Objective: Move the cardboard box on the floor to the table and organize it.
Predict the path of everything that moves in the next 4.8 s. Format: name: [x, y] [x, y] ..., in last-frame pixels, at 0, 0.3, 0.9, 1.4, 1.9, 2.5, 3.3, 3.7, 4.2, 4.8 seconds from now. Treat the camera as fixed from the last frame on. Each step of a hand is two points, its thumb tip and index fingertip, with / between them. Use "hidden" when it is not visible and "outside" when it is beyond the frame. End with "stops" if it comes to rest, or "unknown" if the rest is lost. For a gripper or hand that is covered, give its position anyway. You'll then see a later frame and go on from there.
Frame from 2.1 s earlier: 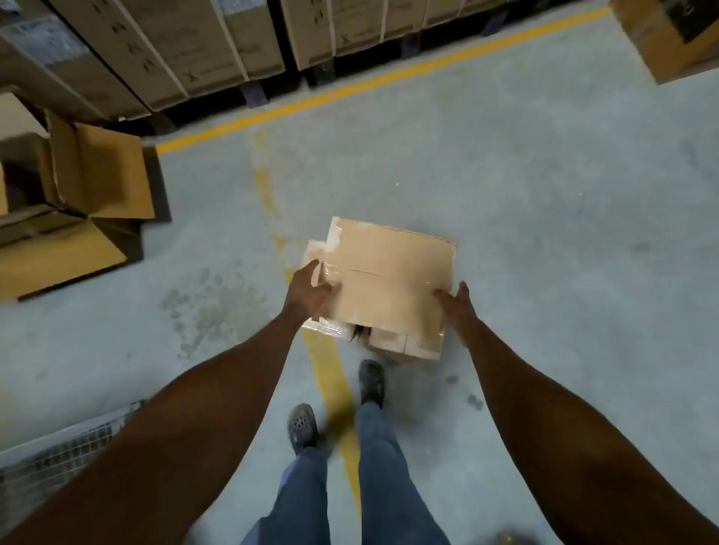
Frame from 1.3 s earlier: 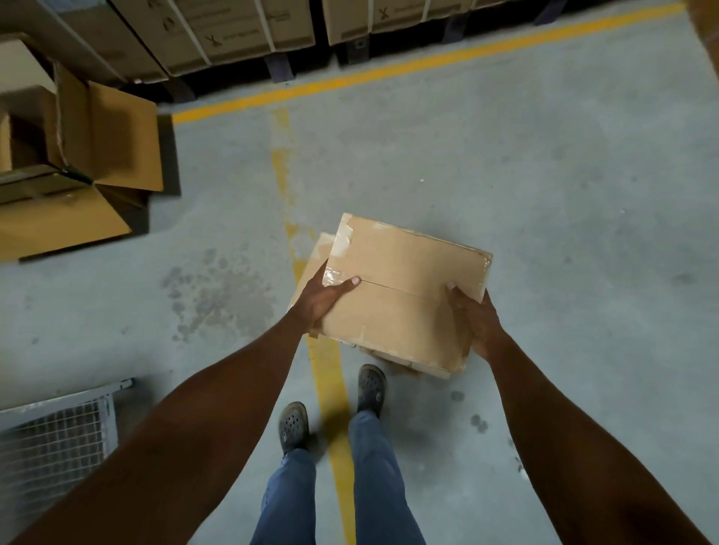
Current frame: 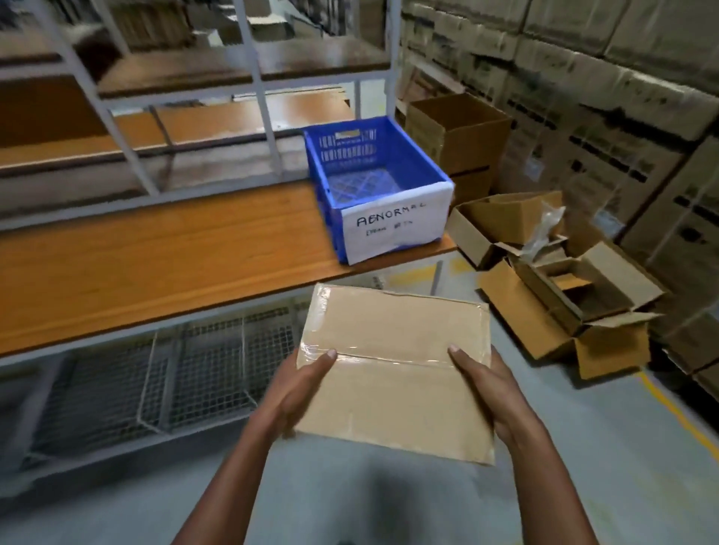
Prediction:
taped brown cardboard box: [395, 372] [283, 335] [231, 236] [233, 209] [235, 194] [237, 191] [232, 187] [231, 184] [230, 185] [218, 164]
left hand: [336, 350]/[335, 343] [215, 319]/[222, 321] [175, 222]/[186, 239] [190, 197]/[193, 208] [198, 180]/[188, 187] [211, 179]/[214, 166] [227, 190]/[219, 189] [224, 200]/[220, 186] [199, 216]/[197, 186] [188, 156]/[170, 134]
right hand: [452, 344]/[459, 334] [333, 299]/[339, 294] [257, 196]/[280, 204] [256, 177]/[279, 191] [255, 164]/[277, 164] [247, 168]/[254, 165] [231, 185]/[237, 176] [230, 202]/[235, 182] [245, 206]/[255, 180] [228, 144]/[246, 126]

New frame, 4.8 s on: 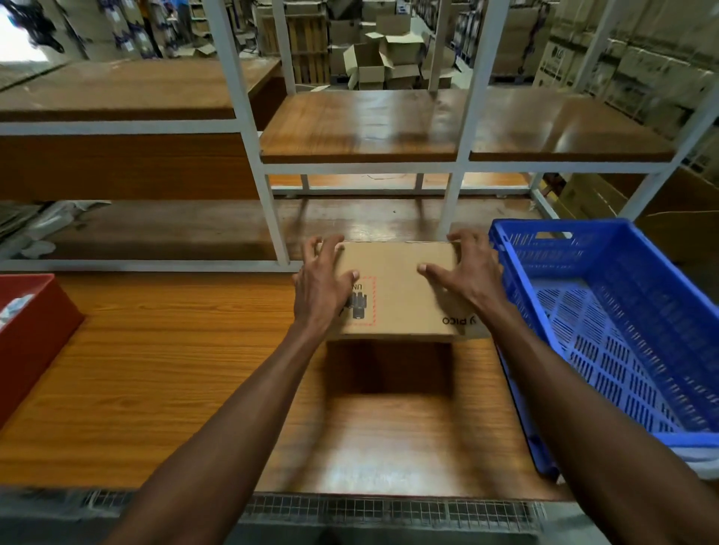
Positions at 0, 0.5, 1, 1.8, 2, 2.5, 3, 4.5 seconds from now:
taped brown cardboard box: [399, 291] [397, 290] [396, 289] [396, 291] [396, 292] [397, 297] [399, 331] [392, 327]
left hand: [360, 274]/[344, 240] [378, 262]/[363, 231] [386, 270]/[379, 256] [365, 290]/[360, 257] [369, 285]/[356, 260] [346, 303]/[348, 263] [371, 311]/[356, 268] [398, 367]/[378, 320]
right hand: [420, 266]/[449, 239] [398, 256]/[412, 238] [392, 275]/[401, 260] [422, 291]/[438, 270] [424, 301]/[436, 270] [446, 297]/[440, 271] [429, 287]/[442, 264] [395, 325]/[397, 301]

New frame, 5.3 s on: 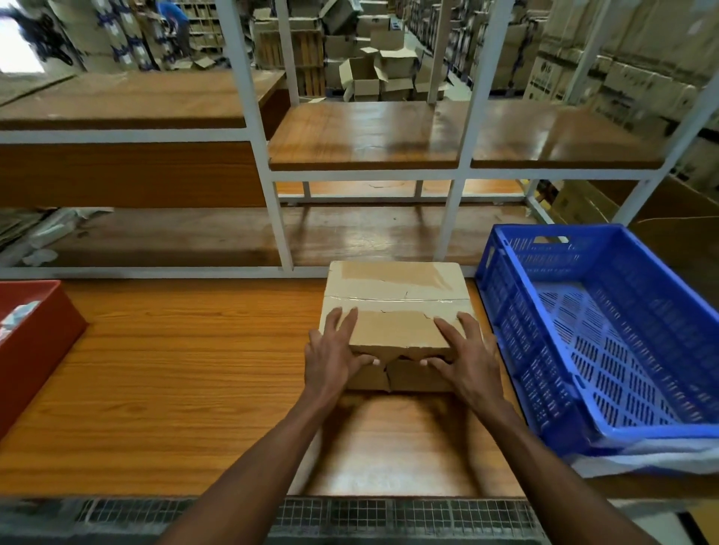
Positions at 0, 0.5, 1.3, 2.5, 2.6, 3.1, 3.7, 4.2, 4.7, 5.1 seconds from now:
taped brown cardboard box: [399, 325] [397, 299] [390, 298] [395, 300] [395, 300] [395, 301] [374, 277] [401, 289] stops
left hand: [377, 359]/[352, 305] [363, 273]/[331, 240] [379, 272]/[352, 240] [391, 300]/[391, 276] [390, 318]/[389, 282] [354, 314]/[339, 273] [345, 290]/[337, 249] [351, 270]/[360, 257] [359, 263]/[363, 261] [381, 255]/[382, 234]
right hand: [423, 361]/[439, 319] [425, 277]/[444, 251] [407, 275]/[413, 250] [394, 307]/[390, 291] [390, 311]/[388, 288] [379, 312]/[390, 285] [418, 265]/[421, 278] [470, 303]/[452, 303] [441, 264]/[443, 265] [433, 248]/[441, 247]

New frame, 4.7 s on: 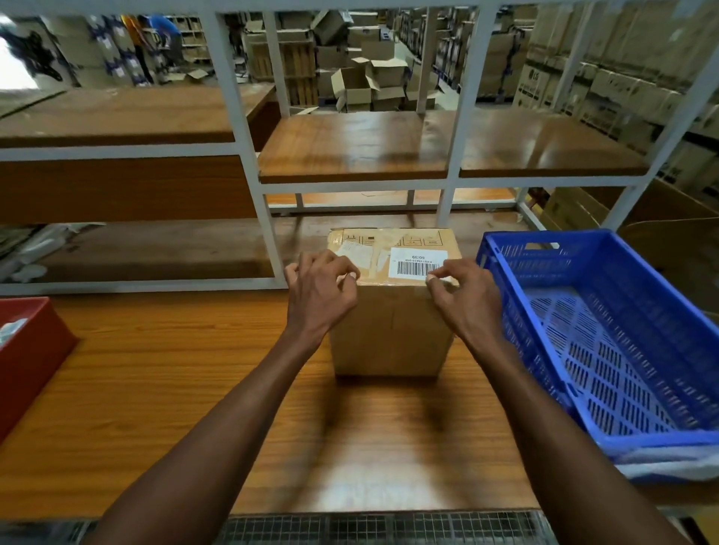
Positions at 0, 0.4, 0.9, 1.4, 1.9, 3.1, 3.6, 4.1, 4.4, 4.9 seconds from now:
taped brown cardboard box: [393, 301] [396, 300] [393, 299] [393, 299] [392, 300] [393, 313] [393, 314] [390, 316] [375, 300] [392, 316]
left hand: [349, 276]/[353, 274] [371, 267]/[372, 245] [378, 260]/[378, 235] [382, 270]/[381, 243] [313, 271]/[342, 272] [391, 298]/[387, 275] [352, 285]/[353, 265] [328, 291]/[319, 294] [305, 234]/[316, 237] [362, 273]/[370, 252]
right hand: [431, 275]/[433, 276] [422, 259]/[431, 258] [402, 249]/[408, 240] [401, 263]/[408, 249] [408, 267]/[417, 250] [422, 289]/[423, 273] [416, 291]/[420, 282] [419, 292]/[424, 277] [432, 287]/[438, 275] [465, 265]/[457, 260]

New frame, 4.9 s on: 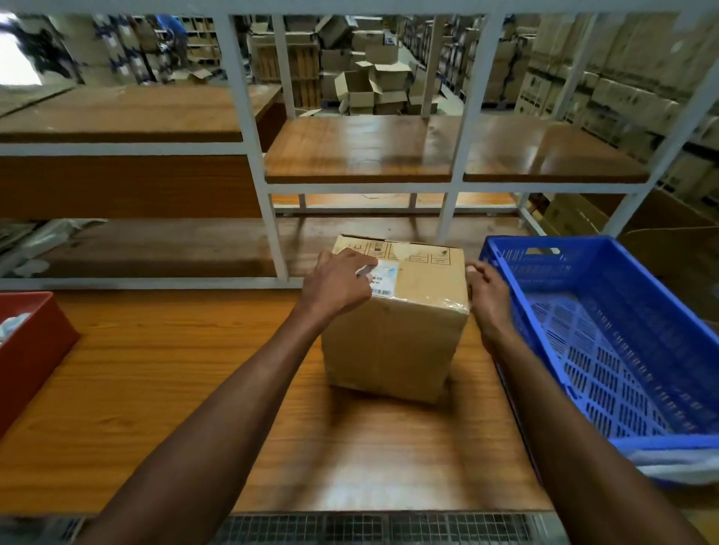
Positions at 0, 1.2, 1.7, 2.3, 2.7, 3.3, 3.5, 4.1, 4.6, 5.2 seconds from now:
taped brown cardboard box: [395, 317] [388, 316] [389, 316] [393, 297] [394, 339] [383, 347] [384, 348] [382, 346] [403, 323] [403, 349]
left hand: [367, 273]/[375, 253] [362, 258]/[373, 242] [353, 260]/[348, 229] [349, 291]/[323, 254] [320, 320]/[323, 322] [372, 339]/[363, 325] [377, 319]/[369, 295] [358, 319]/[348, 330] [359, 350]/[334, 300] [364, 384]/[342, 354]
right hand: [468, 268]/[461, 263] [388, 308]/[409, 261] [429, 288]/[465, 262] [435, 318]/[460, 284] [458, 335]/[450, 337] [378, 351]/[386, 332] [380, 329]/[389, 328] [406, 316]/[415, 329] [464, 331]/[454, 304] [462, 376]/[456, 336]

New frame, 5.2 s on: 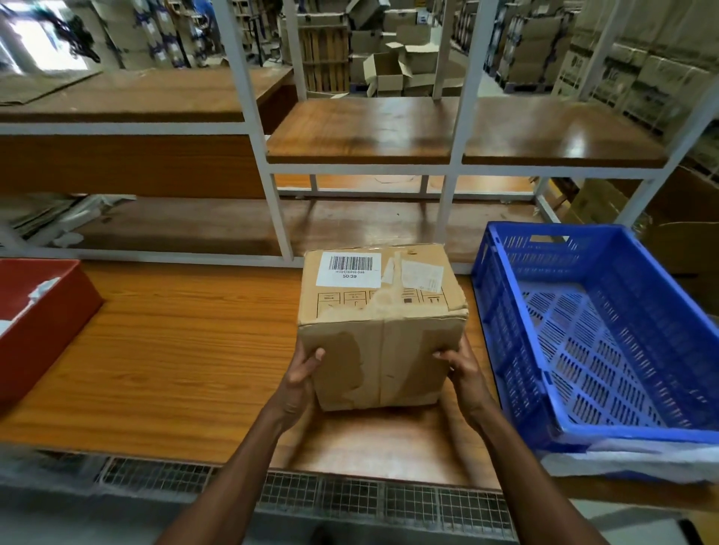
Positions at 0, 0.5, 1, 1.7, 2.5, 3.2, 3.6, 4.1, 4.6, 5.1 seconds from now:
taped brown cardboard box: [381, 325] [379, 326] [365, 334] [503, 396] outside [657, 293] [637, 274] [613, 249] stops
left hand: [337, 354]/[325, 327] [349, 362]/[327, 332] [320, 378]/[310, 330] [434, 471]/[403, 370] outside [563, 262]/[589, 269] [562, 231]/[581, 242] [560, 215]/[570, 226] [564, 212]/[558, 220] [565, 212]/[557, 212]
right hand: [435, 354]/[436, 316] [416, 359]/[432, 319] [422, 367]/[443, 321] [651, 444]/[627, 374] outside outside outside/[689, 235] [699, 215]/[661, 223] [690, 217]/[663, 223] [689, 218]/[659, 224]

